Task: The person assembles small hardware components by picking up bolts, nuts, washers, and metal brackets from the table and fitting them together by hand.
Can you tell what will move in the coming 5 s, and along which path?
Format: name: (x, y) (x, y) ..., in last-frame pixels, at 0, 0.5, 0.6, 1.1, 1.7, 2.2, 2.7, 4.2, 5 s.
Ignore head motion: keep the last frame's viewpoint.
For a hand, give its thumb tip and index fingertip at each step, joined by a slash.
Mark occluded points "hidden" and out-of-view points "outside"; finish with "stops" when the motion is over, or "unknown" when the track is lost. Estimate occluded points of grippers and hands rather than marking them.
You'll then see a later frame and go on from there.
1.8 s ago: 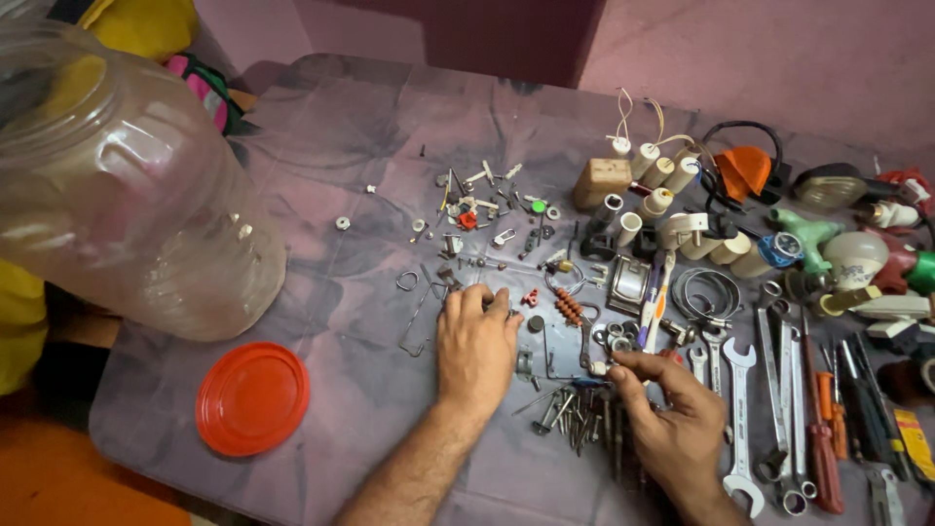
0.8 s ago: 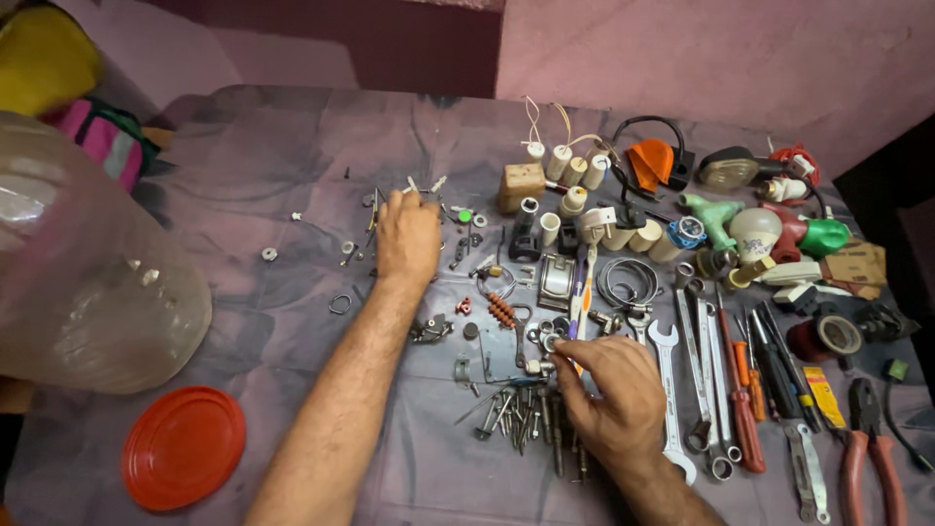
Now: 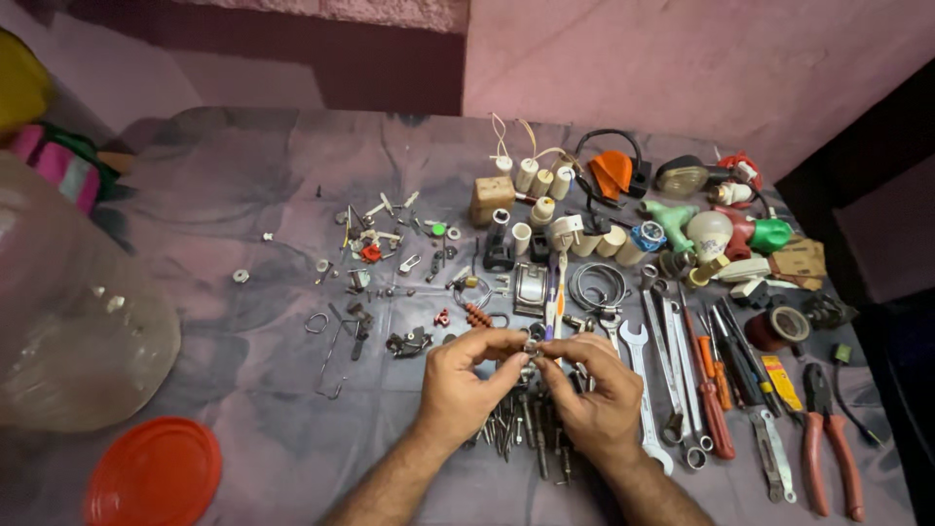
small steel hex nut: (538, 352) (536, 354) (537, 356) (537, 355) (543, 357) (543, 360) (544, 363) (566, 331) (627, 354)
left hand: (520, 359)/(519, 337) (524, 363)/(522, 349) (522, 364)/(523, 350) (522, 363)/(523, 349) (526, 366)/(527, 352) (535, 371)/(531, 356) (530, 357)/(526, 348) (440, 338)/(438, 328) (559, 438)/(554, 423)
right hand: (542, 361)/(551, 347) (542, 362)/(548, 351) (540, 363)/(546, 352) (539, 361)/(542, 351) (549, 355)/(548, 367) (549, 359)/(549, 365) (543, 370)/(551, 360) (568, 344)/(574, 326) (629, 364)/(635, 346)

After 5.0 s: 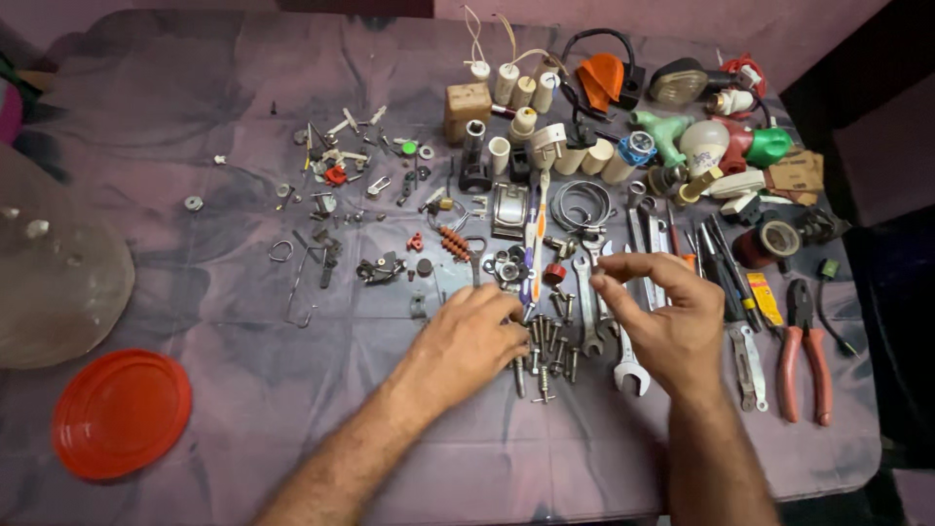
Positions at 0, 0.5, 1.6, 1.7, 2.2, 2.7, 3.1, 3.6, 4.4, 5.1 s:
small steel hex nut: (598, 270) (617, 256) (551, 297) stops
left hand: (526, 357)/(521, 343) (533, 348)/(526, 342) (519, 291)/(525, 275) (522, 294)/(528, 276) (530, 295)/(530, 288) (534, 299)/(531, 274) (528, 295)/(529, 284) (534, 301)/(531, 285) stops
right hand: (598, 280)/(606, 262) (620, 262)/(631, 249) (547, 302)/(553, 284) (550, 301)/(555, 283) (551, 303)/(554, 285) (552, 305)/(555, 285) (559, 305)/(563, 282) (555, 302)/(557, 295) stops

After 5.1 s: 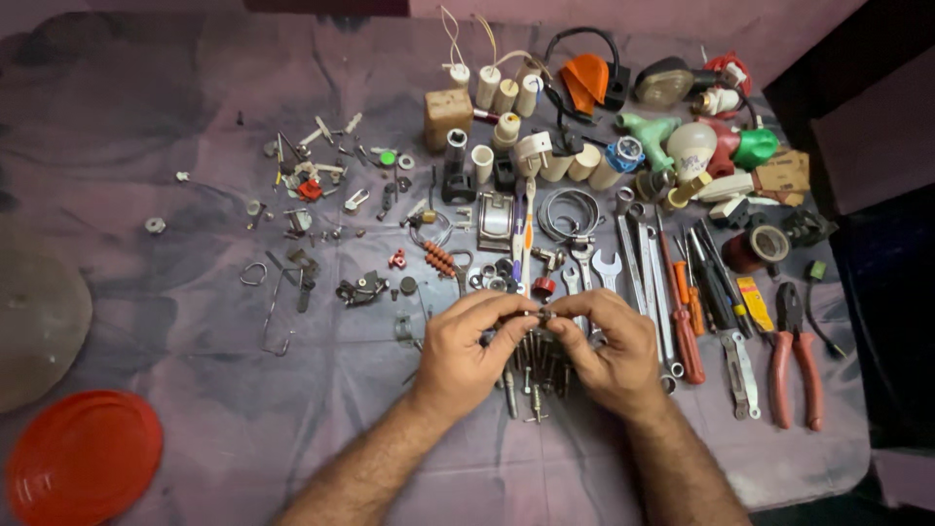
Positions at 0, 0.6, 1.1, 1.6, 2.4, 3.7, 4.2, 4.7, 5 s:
small steel hex nut: (546, 314) (560, 315) (594, 304) (557, 315) (550, 314) (546, 312) (547, 309) hidden hidden
short steel bolt: (536, 313) (549, 315) (584, 302) (553, 316) (547, 314) (536, 313) (537, 310) (544, 363) hidden
left hand: (532, 320)/(529, 303) (540, 334)/(531, 300) (533, 320)/(521, 288) (546, 329)/(545, 303) (540, 323)/(537, 306) (533, 325)/(524, 300) (534, 325)/(526, 305) (452, 259)/(446, 245) (410, 243)/(406, 232)
right hand: (553, 319)/(558, 311) (568, 321)/(571, 305) (604, 311)/(607, 296) (565, 323)/(561, 308) (555, 323)/(554, 310) (549, 323)/(552, 305) (551, 322)/(555, 303) (553, 363)/(550, 346) (533, 385)/(529, 368)

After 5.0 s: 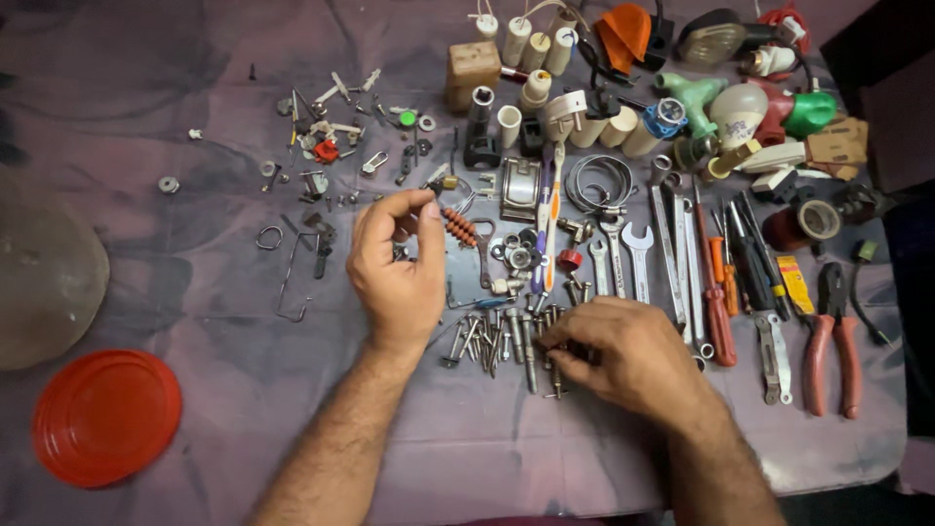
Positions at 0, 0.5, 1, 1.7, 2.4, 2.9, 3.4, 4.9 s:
long steel bolt with washer: (459, 343) (459, 343) (459, 343) (497, 320) (545, 292) (430, 310) (324, 349) (323, 363)
small shiny hex nut: hidden hidden hidden hidden (567, 294) (475, 288) (378, 313) (361, 341)
left hand: (429, 208)/(425, 196) (440, 211)/(431, 199) (470, 235)/(459, 226) (470, 334)/(455, 325) (525, 290)/(532, 280) (422, 324)/(424, 302) (320, 369)/(309, 351) (326, 368)/(316, 365)
right hand: (554, 360)/(551, 342) (608, 298)/(612, 278) (602, 293)/(599, 270) (600, 287)/(601, 270) (572, 313)/(579, 294) (487, 301)/(491, 274) (394, 317)/(382, 297) (376, 354)/(370, 339)

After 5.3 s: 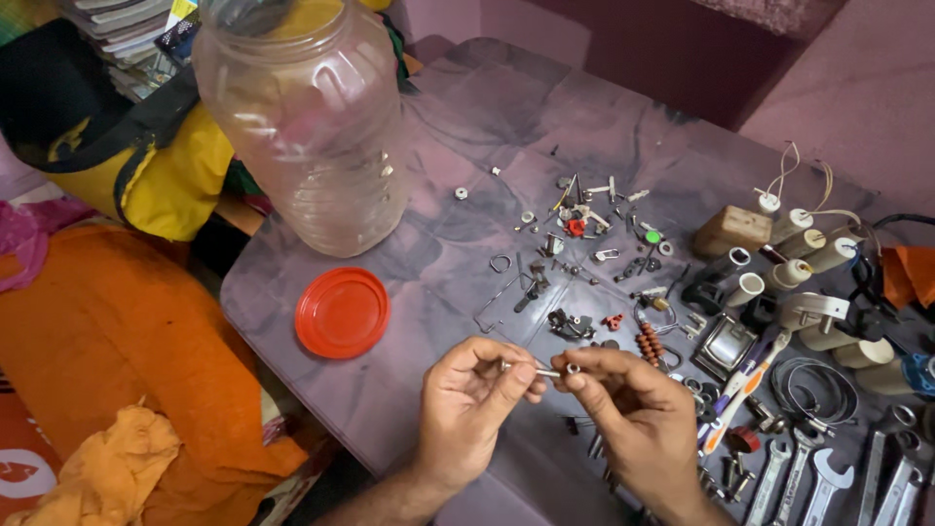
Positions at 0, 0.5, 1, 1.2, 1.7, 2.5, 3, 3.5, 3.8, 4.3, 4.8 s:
long steel bolt with washer: (532, 370) (545, 372) (579, 383) (639, 410) (697, 420) (698, 422) (697, 425) (699, 422) (704, 425) stops
small shiny hex nut: (573, 368) (574, 376) (608, 390) (666, 421) (722, 435) (715, 430) stops
left hand: (524, 372)/(524, 366) (536, 375)/(536, 366) (570, 383)/(571, 374) (631, 409)/(633, 400) (691, 417)/(695, 414) (687, 421)/(691, 416) (695, 421)/(695, 407) (693, 415)/(686, 407) (694, 418)/(681, 409) (696, 419)/(692, 410) (700, 425)/(703, 416)
right hand: (576, 389)/(574, 361) (578, 390)/(582, 370) (613, 405)/(613, 384) (668, 433)/(669, 412) (725, 442)/(724, 427) (718, 444)/(732, 438) (712, 449)/(722, 432) (715, 444)/(729, 442) (713, 444)/(725, 440) (715, 444)/(727, 430) (718, 437)/(713, 429)

